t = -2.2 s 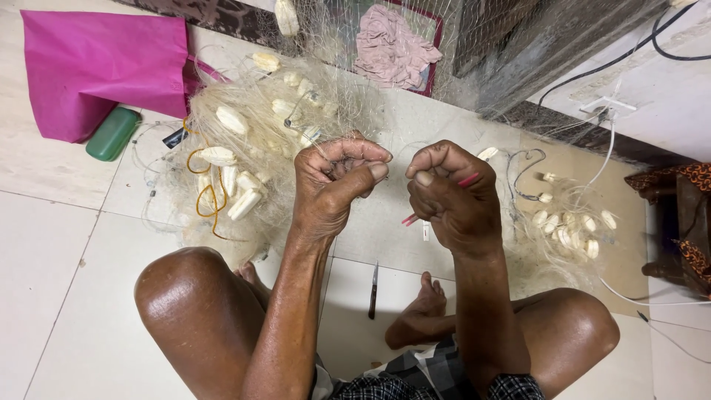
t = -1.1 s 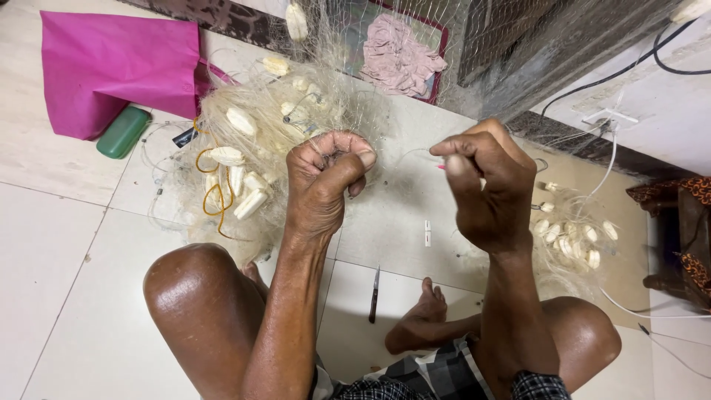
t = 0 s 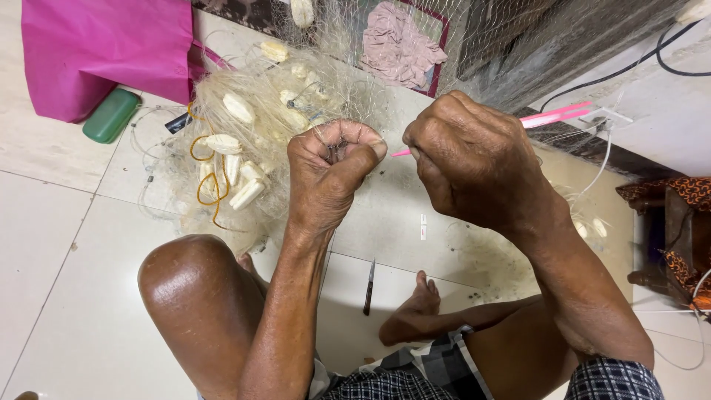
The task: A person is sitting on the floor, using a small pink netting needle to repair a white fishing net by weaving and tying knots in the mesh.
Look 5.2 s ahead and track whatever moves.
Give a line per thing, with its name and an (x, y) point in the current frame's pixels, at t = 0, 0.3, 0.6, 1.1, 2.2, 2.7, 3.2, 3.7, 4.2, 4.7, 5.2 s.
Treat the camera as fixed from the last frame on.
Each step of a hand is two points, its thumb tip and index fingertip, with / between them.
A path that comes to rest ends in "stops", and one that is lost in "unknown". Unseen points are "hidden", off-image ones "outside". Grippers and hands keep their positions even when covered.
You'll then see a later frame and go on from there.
pink netting needle: (494, 129) (473, 146) (430, 194) (636, 259) (633, 316) (479, 333) (358, 347) (366, 350) (366, 333) (371, 332) (433, 305)
left hand: (377, 153)/(377, 150) (376, 154)/(378, 151) (374, 154)/(376, 150) (367, 149)/(369, 145) (364, 146)/(365, 143) (367, 146)/(369, 143) (391, 155)/(394, 153) (384, 159)/(394, 149) (385, 161)/(393, 152) (390, 153)/(389, 147) (360, 129)/(378, 126)
right hand: (425, 142)/(420, 150) (415, 160)/(407, 169) (380, 205)/(371, 202) (659, 239)/(626, 224) (668, 294)/(642, 290) (528, 316)/(522, 310) (334, 345)/(362, 360) (342, 344)/(366, 358) (343, 328)/(370, 341) (346, 326)/(369, 341) (429, 282)/(431, 304)

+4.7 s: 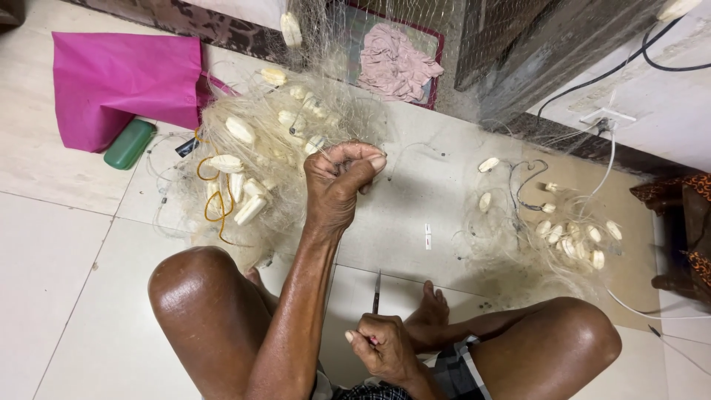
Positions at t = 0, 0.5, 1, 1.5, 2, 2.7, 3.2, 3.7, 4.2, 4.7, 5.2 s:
pink netting needle: (373, 340) (436, 314) (525, 284) (481, 209) (442, 169) (438, 171) (431, 170) (443, 168) (410, 155) (416, 157) (420, 162)
left hand: (378, 163)/(377, 158) (345, 142)/(363, 139) (351, 150)/(373, 149) (337, 144)/(362, 148) (329, 138)/(351, 146) (330, 140)/(353, 146) (320, 140)/(342, 145) (330, 142)/(356, 148) (326, 140)/(353, 149) (372, 156)/(370, 139) (376, 154)/(375, 147)
right hand: (349, 335)/(372, 349) (432, 290)/(433, 312) (546, 263)/(532, 249) (495, 178)/(459, 171) (425, 143)/(422, 147) (427, 140)/(426, 148) (421, 137)/(420, 147) (433, 130)/(432, 129) (375, 152)/(371, 133) (380, 149)/(380, 146) (386, 152)/(386, 152)

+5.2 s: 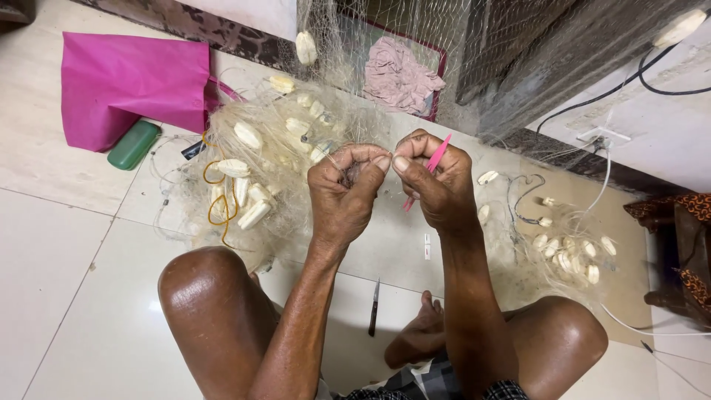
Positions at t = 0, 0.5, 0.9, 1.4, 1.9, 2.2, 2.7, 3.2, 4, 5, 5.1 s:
pink netting needle: (429, 170) (430, 169) (420, 163) (417, 164) (446, 186) (483, 193) (565, 214) (418, 209) (399, 200) stops
left hand: (388, 162)/(387, 155) (388, 161)/(388, 154) (384, 162)/(387, 161) (384, 164)/(387, 165) (362, 155)/(365, 154) (350, 152)/(361, 150) (312, 143)/(325, 146) (341, 149)/(349, 155) (360, 159)/(369, 163) (362, 164)/(374, 164) (361, 164)/(375, 165)
right hand: (397, 160)/(396, 160) (400, 157)/(398, 159) (392, 156)/(390, 161) (395, 153)/(393, 157) (454, 150)/(431, 151) (534, 175)/(479, 174) (607, 213)/(600, 213) (414, 214)/(402, 200) (398, 195)/(396, 191) stops

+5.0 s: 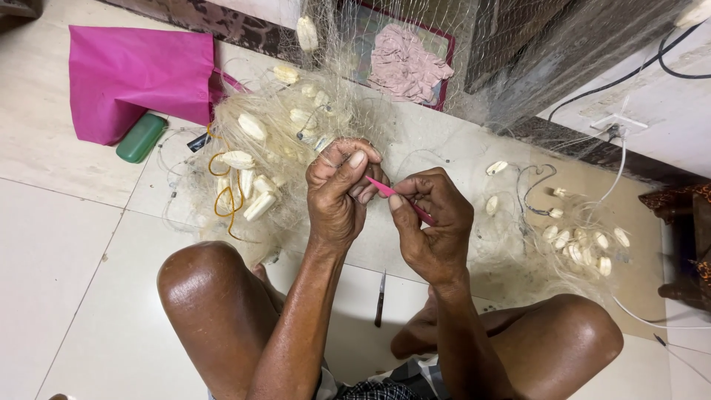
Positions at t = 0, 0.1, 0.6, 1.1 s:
pink netting needle: (400, 200) (399, 198) (384, 175) (490, 203)
right hand: (397, 194)/(399, 191) (395, 193)/(398, 190) (365, 170)/(392, 148) (517, 185)/(505, 181)

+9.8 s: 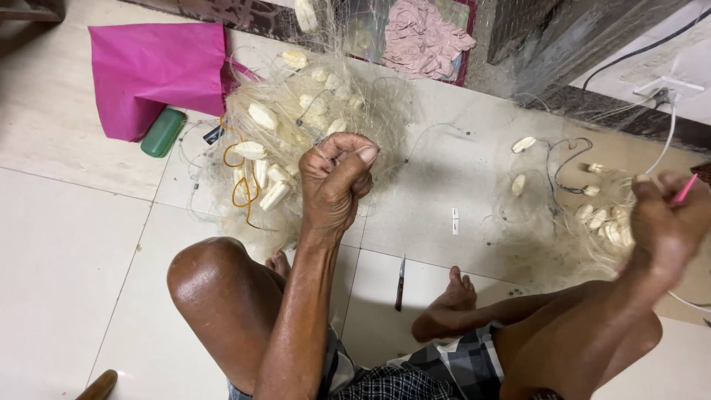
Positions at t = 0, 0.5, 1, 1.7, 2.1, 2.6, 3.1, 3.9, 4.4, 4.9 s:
pink netting needle: (682, 193) (435, 175) (446, 194) (455, 203) (452, 190) (430, 231) (421, 228) (423, 175) (438, 184) hidden
white fishing net with floats: (331, 111) (332, 111) (337, 111) (346, 113) (343, 111) (341, 111) (341, 111) (335, 112) (327, 111) (328, 112)
left hand: (367, 155)/(367, 154) (364, 162)/(365, 157) (362, 158)/(370, 148) (378, 161)/(375, 150) (375, 165)/(369, 155) (385, 159)/(371, 148) (365, 149)/(374, 146) (350, 149)/(379, 154) (352, 144)/(375, 153) (355, 144)/(375, 150)
right hand: (650, 185)/(660, 179) (383, 172)/(388, 146) (407, 178)/(405, 178) (419, 187)/(414, 182) (419, 167)/(410, 163) (376, 214)/(370, 206) (382, 213)/(381, 186) (405, 154)/(398, 125) (420, 155)/(418, 162) (451, 154)/(416, 165)

